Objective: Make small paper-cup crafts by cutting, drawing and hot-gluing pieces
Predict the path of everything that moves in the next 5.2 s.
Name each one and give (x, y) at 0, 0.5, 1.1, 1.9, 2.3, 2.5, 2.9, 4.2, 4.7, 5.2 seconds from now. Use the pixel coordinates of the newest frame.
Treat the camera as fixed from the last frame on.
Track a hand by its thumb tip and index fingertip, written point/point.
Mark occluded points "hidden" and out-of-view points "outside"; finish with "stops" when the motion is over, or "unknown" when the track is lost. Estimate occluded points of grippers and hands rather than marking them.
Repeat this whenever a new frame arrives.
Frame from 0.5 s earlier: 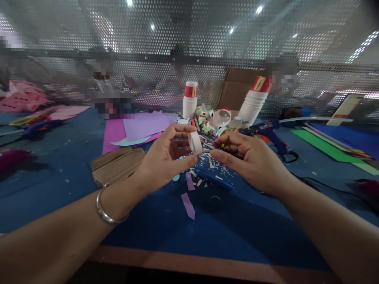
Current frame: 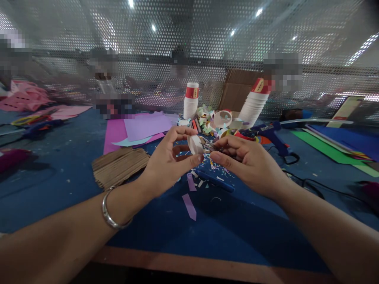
round white paper cup base: (195, 146) (195, 146) (197, 148) (194, 147) (185, 146) (185, 144) (190, 149) (194, 148) stops
small metal thread snips: (216, 150) (214, 152) (213, 156) (218, 147) (226, 163) (226, 163) (218, 151) (215, 151) (214, 158) (214, 157)
left hand: (207, 156)/(196, 136) (208, 159)/(188, 135) (212, 164)/(190, 139) (204, 158)/(189, 136) (181, 144)/(184, 134) (179, 143)/(182, 131) (196, 155)/(189, 139) (200, 162)/(199, 138) (198, 163)/(202, 139) (200, 161)/(202, 136)
right hand: (209, 156)/(212, 153) (203, 160)/(206, 157) (205, 159)/(210, 164) (212, 148)/(218, 158) (217, 166)/(230, 169) (217, 167)/(230, 169) (208, 154)/(218, 159) (207, 158)/(210, 159) (205, 163)/(209, 168) (206, 162)/(212, 169)

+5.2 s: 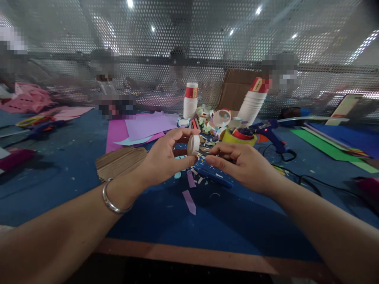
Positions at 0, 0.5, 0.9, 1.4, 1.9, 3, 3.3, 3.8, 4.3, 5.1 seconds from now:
round white paper cup base: (194, 145) (194, 147) (195, 146) (196, 148) (196, 148) (197, 149) (199, 164) (195, 171) (195, 178) (196, 175)
small metal thread snips: (212, 154) (213, 156) (215, 153) (215, 154) (215, 153) (218, 150) (222, 151) (215, 161) (218, 164) (213, 151)
left hand: (199, 158)/(201, 134) (200, 160)/(203, 135) (202, 159)/(201, 136) (198, 162)/(206, 140) (198, 162)/(208, 140) (202, 160)/(207, 141) (206, 158)/(210, 165) (204, 172)/(200, 179) (210, 183)/(204, 183) (208, 176)/(204, 181)
right hand: (204, 158)/(211, 165) (205, 160)/(212, 170) (209, 154)/(213, 164) (208, 155)/(215, 166) (208, 156)/(217, 167) (209, 155)/(219, 164) (207, 160)/(217, 158) (203, 169)/(210, 171) (202, 177)/(211, 177) (201, 165)/(207, 167)

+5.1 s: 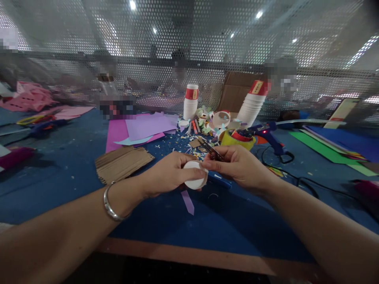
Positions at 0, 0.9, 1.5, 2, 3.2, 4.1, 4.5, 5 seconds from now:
round white paper cup base: (195, 175) (197, 175) (197, 173) (192, 156) (194, 164) (192, 164) (191, 164) (193, 159)
small metal thread snips: (212, 151) (217, 147) (217, 146) (211, 152) (210, 154) (212, 154) stops
left hand: (207, 177)/(203, 182) (215, 170)/(207, 180) (218, 168)/(208, 176) (200, 151)/(199, 157) (201, 153)/(201, 164) (200, 152)/(197, 165) (200, 153)/(194, 163) (202, 152)/(198, 159)
right hand: (200, 165)/(206, 168) (207, 160)/(210, 165) (209, 158)/(215, 169) (204, 154)/(211, 165) (205, 157)/(216, 172) (207, 157)/(222, 172) (207, 158)/(221, 171) (208, 155)/(224, 168)

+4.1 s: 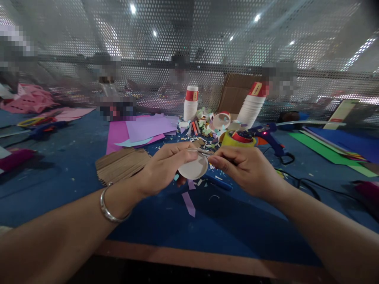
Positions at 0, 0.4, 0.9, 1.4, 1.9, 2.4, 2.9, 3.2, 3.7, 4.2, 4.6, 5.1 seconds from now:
round white paper cup base: (193, 166) (192, 166) (194, 161) (192, 163) (189, 164) (191, 160) (195, 158) (196, 159) (203, 161) (202, 161) (192, 153) (198, 164)
small metal thread snips: (213, 155) (213, 156) (214, 154) (214, 156) (212, 157) (213, 151) (214, 152) (215, 154) (219, 153) (219, 153) (218, 145) (219, 150)
left hand: (200, 153)/(198, 166) (201, 155)/(195, 164) (202, 153)/(199, 160) (203, 156)/(199, 162) (201, 160)/(197, 164) (200, 153)/(196, 160) (204, 151)/(202, 157) (204, 152)/(204, 159) (210, 157)/(210, 161) (209, 155)/(208, 159) (208, 161)/(201, 154) (200, 166)/(204, 168)
right hand: (208, 159)/(223, 173) (208, 159)/(222, 172) (209, 157)/(224, 170) (209, 158)/(226, 172) (207, 160)/(227, 172) (208, 153)/(220, 165) (208, 157)/(220, 167) (208, 159)/(219, 168) (211, 158)/(222, 167) (212, 154)/(220, 167) (213, 144)/(221, 161) (207, 155)/(212, 164)

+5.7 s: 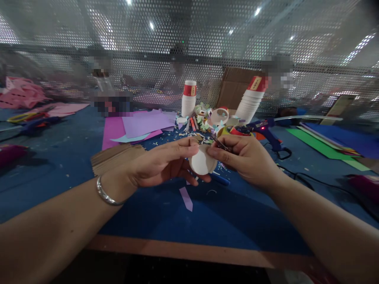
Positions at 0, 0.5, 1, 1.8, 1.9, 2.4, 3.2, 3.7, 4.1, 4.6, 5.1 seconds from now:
round white paper cup base: (203, 159) (199, 145) (191, 136) (193, 137) (193, 138) (193, 139) (191, 139) (193, 143) (194, 143) (190, 152) (196, 168)
small metal thread snips: (221, 145) (220, 140) (213, 148) (213, 153) (213, 153) (212, 155) (211, 149) (211, 149) (212, 147) (215, 149) (218, 152)
left hand: (203, 147)/(199, 155) (204, 158)/(188, 157) (200, 154)/(194, 124) (199, 154)/(198, 124) (199, 154)/(199, 124) (199, 158)/(201, 128) (196, 156)/(199, 128) (197, 158)/(207, 134) (197, 158)/(209, 131) (197, 153)/(195, 157) (208, 164)/(204, 174)
right hand: (205, 152)/(212, 158) (213, 139)/(213, 145) (204, 156)/(206, 151) (203, 158)/(207, 159) (203, 157)/(208, 159) (204, 159)/(210, 165) (205, 154)/(211, 162) (205, 155)/(216, 166) (205, 152)/(223, 167) (203, 156)/(213, 160) (201, 159)/(208, 163)

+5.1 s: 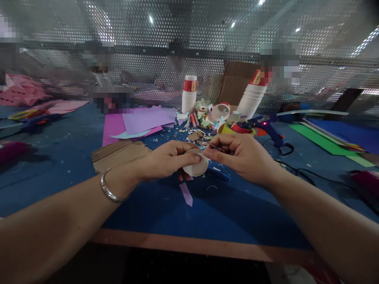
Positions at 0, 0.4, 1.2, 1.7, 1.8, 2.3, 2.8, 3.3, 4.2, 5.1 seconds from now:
round white paper cup base: (195, 163) (193, 164) (195, 159) (193, 149) (194, 148) (195, 151) (195, 152) (193, 152) (182, 144) (189, 149)
small metal thread snips: (217, 148) (217, 149) (214, 139) (213, 141) (213, 143) (213, 148) (214, 148) (218, 139) (210, 146) (214, 144)
left hand: (207, 159)/(203, 169) (206, 162)/(202, 166) (207, 157)/(203, 163) (204, 145)/(200, 152) (203, 147)/(201, 152) (203, 153)/(200, 161) (206, 155)/(198, 163) (206, 151)/(198, 159) (194, 147)/(185, 152) (198, 129)/(196, 142)
right hand: (200, 154)/(208, 158) (198, 156)/(207, 161) (204, 150)/(210, 154) (203, 151)/(205, 149) (202, 153)/(205, 150) (203, 156)/(209, 153) (205, 154)/(212, 159) (207, 143)/(217, 153) (201, 150)/(213, 160) (207, 146)/(220, 158)

